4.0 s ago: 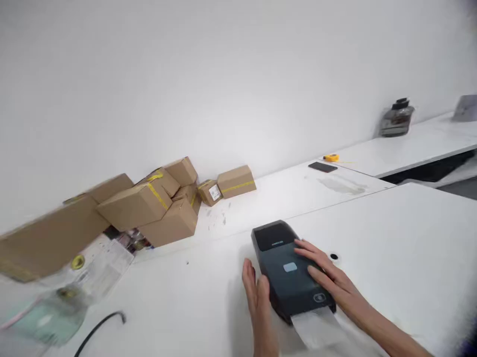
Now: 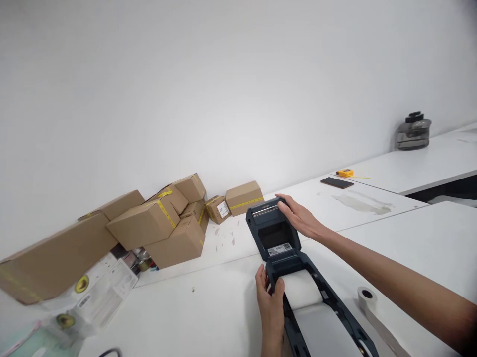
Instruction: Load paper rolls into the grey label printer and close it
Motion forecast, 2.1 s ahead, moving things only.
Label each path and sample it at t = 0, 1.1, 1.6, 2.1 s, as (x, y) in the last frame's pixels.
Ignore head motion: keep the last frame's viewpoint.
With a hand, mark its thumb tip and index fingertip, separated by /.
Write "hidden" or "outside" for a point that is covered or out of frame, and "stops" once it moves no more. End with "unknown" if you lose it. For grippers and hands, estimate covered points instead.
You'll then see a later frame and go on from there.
grey label printer: (306, 293) (300, 290) (298, 286) (298, 285)
large white label roll: (300, 291) hidden (335, 261) (346, 234)

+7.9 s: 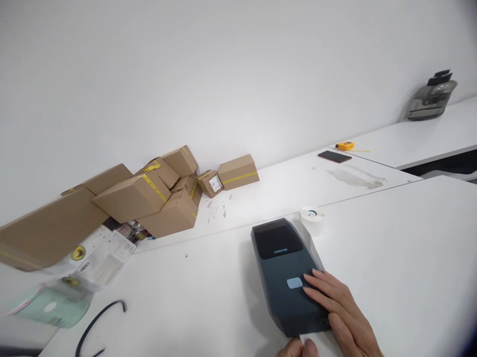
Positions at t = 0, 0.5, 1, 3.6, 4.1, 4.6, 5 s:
grey label printer: (291, 280) (288, 277) (291, 268) (284, 258) (283, 259) (285, 265) (277, 263)
large white label roll: (312, 221) (312, 221) (312, 221) (312, 221) (310, 221) (294, 230) (272, 262)
right hand: (330, 315)/(307, 290) (307, 305)/(294, 286) (328, 274)/(313, 241) unknown

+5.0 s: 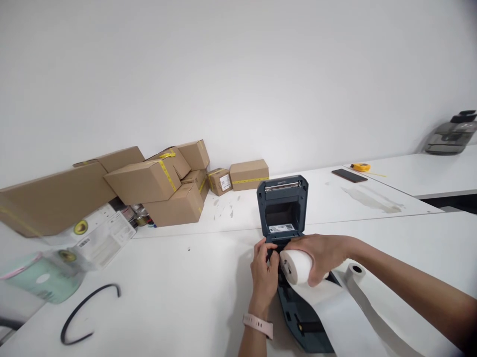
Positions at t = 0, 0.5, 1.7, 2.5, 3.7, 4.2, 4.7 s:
grey label printer: (295, 270) (298, 269) (319, 291) (319, 301) (312, 292) (316, 290) hidden
left hand: (273, 253)/(278, 249) (277, 252)/(279, 249) (295, 296)/(262, 269) (316, 318)/(293, 289) unknown
right hand: (314, 287)/(287, 261) (299, 289)/(278, 257) (353, 293)/(341, 261) (359, 301)/(338, 275) (333, 314)/(315, 293) (360, 317)/(346, 277) unknown

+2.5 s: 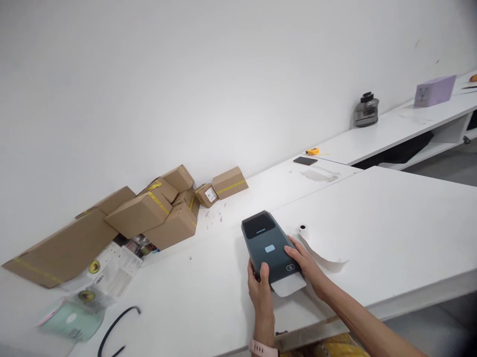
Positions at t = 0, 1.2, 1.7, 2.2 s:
right hand: (286, 242)/(286, 234) (276, 256)/(265, 247) (290, 251)/(285, 233) unknown

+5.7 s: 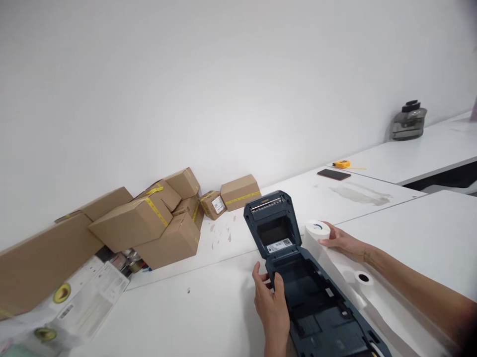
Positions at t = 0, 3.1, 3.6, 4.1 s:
grey label printer: (306, 288) (310, 293) (319, 308) (327, 325)
small white paper roll: (363, 284) (308, 299) stops
right hand: (318, 242)/(307, 228) (311, 315)/(302, 299) (271, 186)/(264, 199) (364, 355)/(342, 340)

